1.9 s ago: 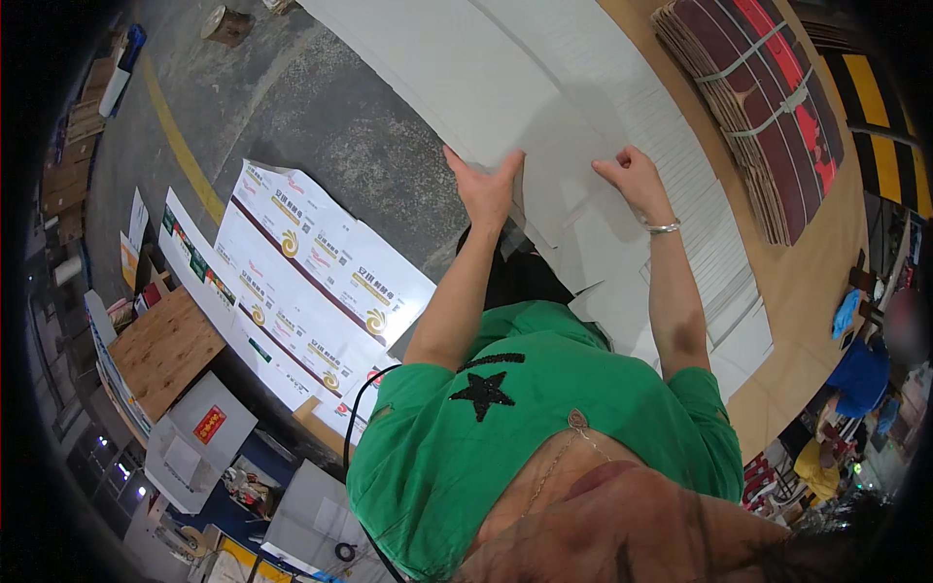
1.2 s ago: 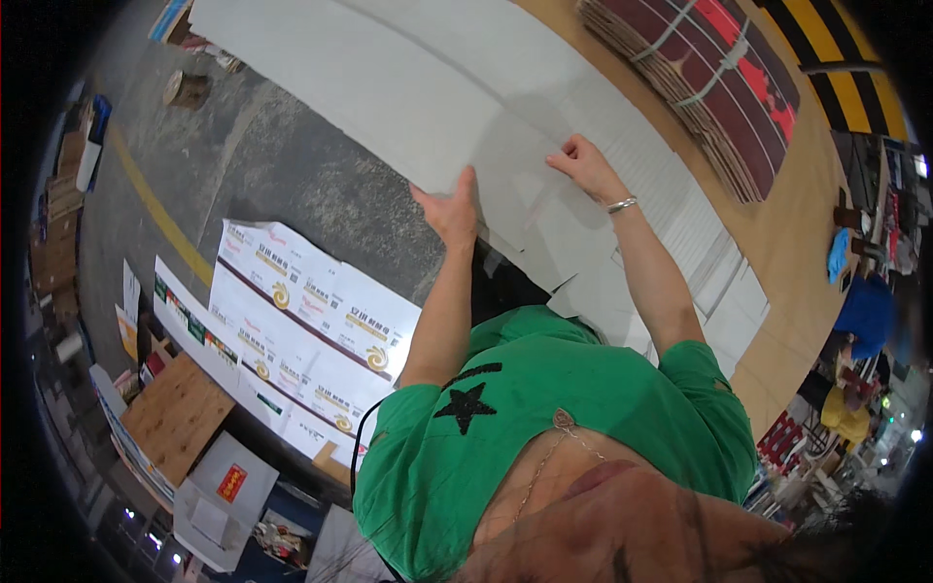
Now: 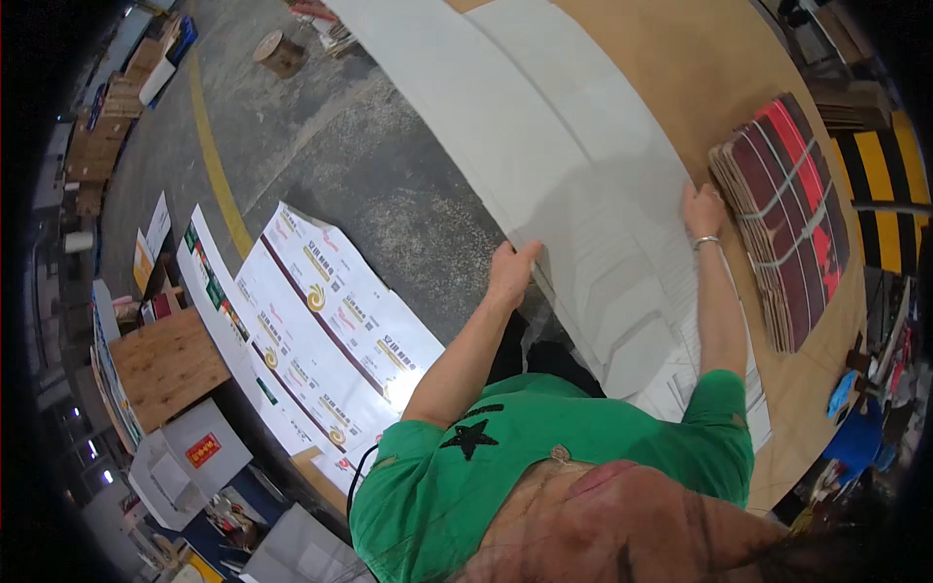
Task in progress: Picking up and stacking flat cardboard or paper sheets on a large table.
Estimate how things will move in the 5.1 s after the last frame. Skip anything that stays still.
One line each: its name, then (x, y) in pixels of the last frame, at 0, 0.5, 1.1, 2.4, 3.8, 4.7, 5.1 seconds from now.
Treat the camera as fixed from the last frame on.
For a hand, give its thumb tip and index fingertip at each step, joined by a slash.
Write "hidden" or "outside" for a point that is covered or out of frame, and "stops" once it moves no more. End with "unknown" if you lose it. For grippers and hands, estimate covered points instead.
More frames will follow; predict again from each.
stack of white die-cut cardboard sheets: (539, 189) (521, 145) (483, 106) (402, 28) (528, 185) (454, 88) (434, 63)
left hand: (538, 239)/(528, 235) (499, 190)/(491, 185) (454, 150)/(454, 148) (381, 33)/(376, 37) (440, 118)/(450, 114) (377, 38)/(387, 39) (361, 14)/(368, 16)
right hand: (688, 180)/(704, 188) (656, 110)/(670, 121) (605, 42)/(614, 57) outside (629, 393)/(625, 382) (574, 290)/(575, 285) (548, 239)/(550, 236)

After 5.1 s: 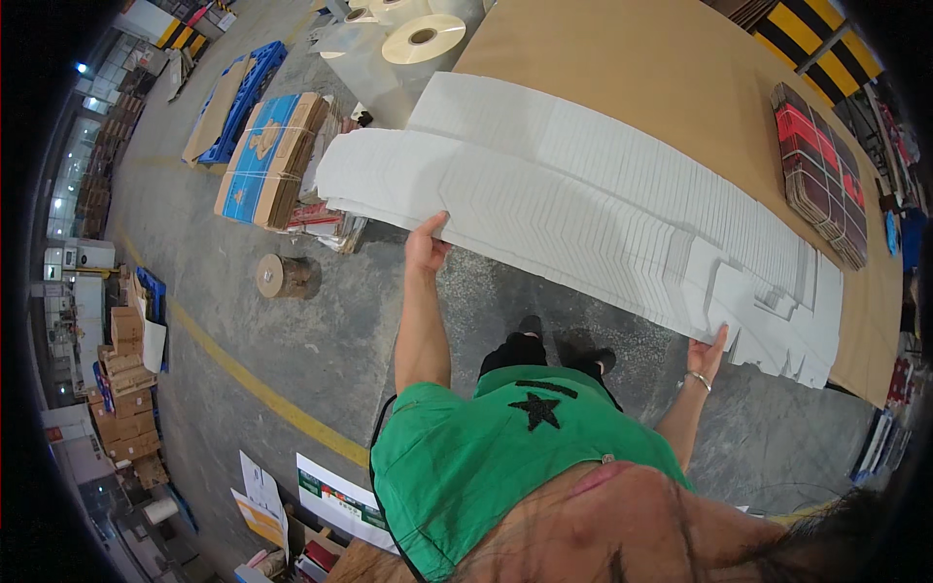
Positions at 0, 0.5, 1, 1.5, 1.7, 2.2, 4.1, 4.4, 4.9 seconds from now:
stack of white die-cut cardboard sheets: (569, 236) (560, 229) (552, 222) (560, 218) (567, 218) (542, 214) (643, 250) (623, 253) (629, 260)
left hand: (443, 212)/(444, 209) (424, 205)/(426, 201) (427, 208)/(435, 209) (539, 247)/(545, 246) (562, 254)/(561, 254) (500, 246)/(483, 261) (643, 292)/(613, 298) (654, 290)/(625, 288) (680, 278)/(668, 268)
right hand: (726, 325)/(719, 319) (718, 319)/(709, 312) (720, 320)/(704, 309) (669, 293)/(650, 307) (665, 206)/(661, 217) (576, 158)/(579, 159) (686, 229)/(693, 233) (685, 252)/(693, 229) (714, 262)/(721, 246)

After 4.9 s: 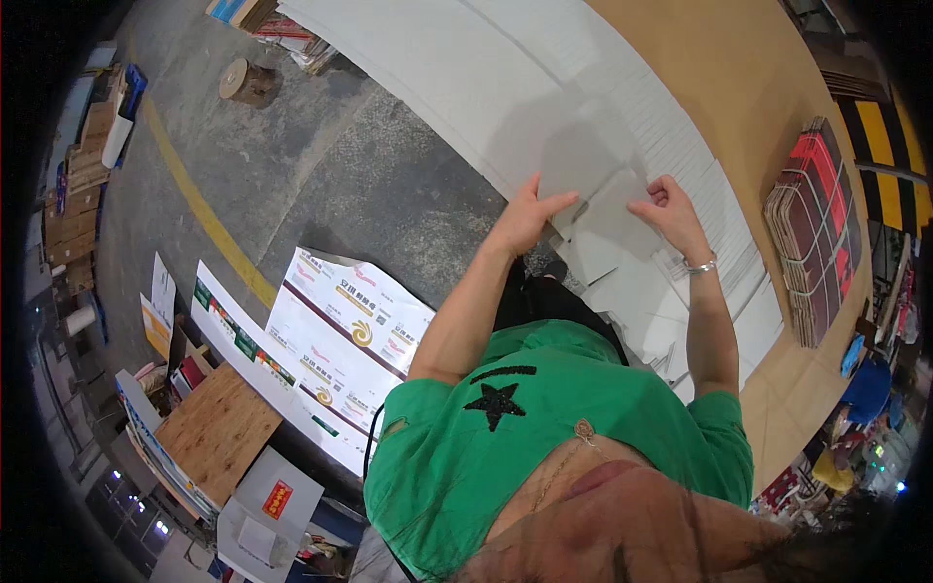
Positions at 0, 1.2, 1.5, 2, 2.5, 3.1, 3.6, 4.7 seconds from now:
stack of white die-cut cardboard sheets: (525, 146) (591, 231) (582, 222) (577, 210) (617, 237) (600, 225) (612, 239) (630, 254)
left hand: (571, 186)/(568, 176) (542, 184)/(541, 175) (537, 183)/(527, 168) (537, 180)/(525, 166) (586, 206)/(571, 186) (547, 182)/(545, 174) (585, 201)/(560, 177) (588, 197)/(569, 195)
right hand: (631, 202)/(651, 195) (756, 267)/(771, 269) (747, 267)/(758, 268) (759, 258)/(756, 266) (751, 264)/(755, 267) (752, 267)/(758, 270) (750, 273)/(755, 275) (760, 277)/(763, 278)

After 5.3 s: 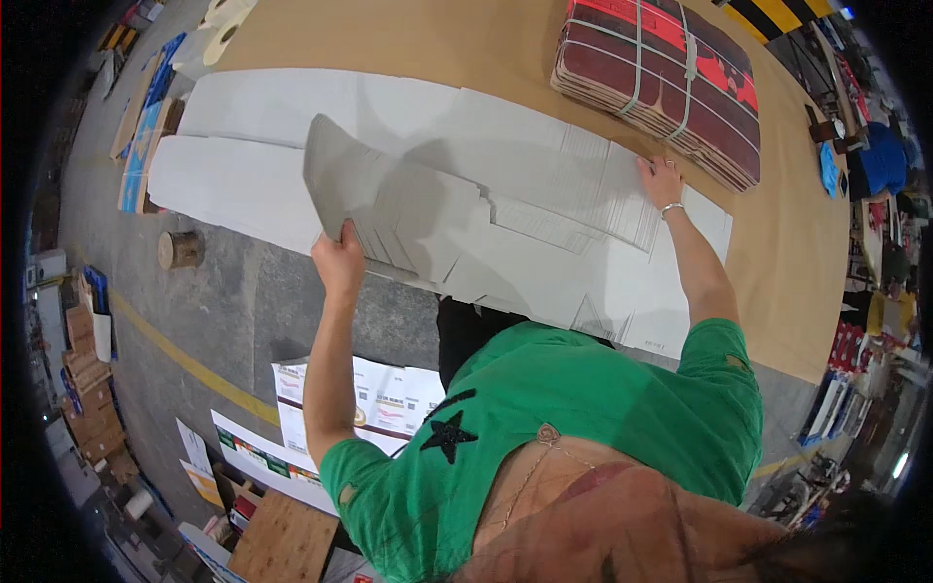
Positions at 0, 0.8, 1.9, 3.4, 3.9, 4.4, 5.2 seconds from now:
stack of white die-cut cardboard sheets: (423, 233) (424, 234) (404, 221) (349, 200) (347, 197) (354, 199) (361, 200)
left hand: (350, 226)/(345, 228) (353, 225)/(342, 226) (351, 226)/(349, 237) (325, 217)/(328, 221) (327, 217)/(327, 226) (328, 215)/(328, 227) (335, 215)/(333, 232)
right hand: (641, 162)/(653, 160) (643, 162)/(656, 160) (648, 159)/(663, 165) (379, 159)/(400, 152) (381, 158)/(402, 153) (387, 160)/(409, 158) (396, 164)/(416, 161)

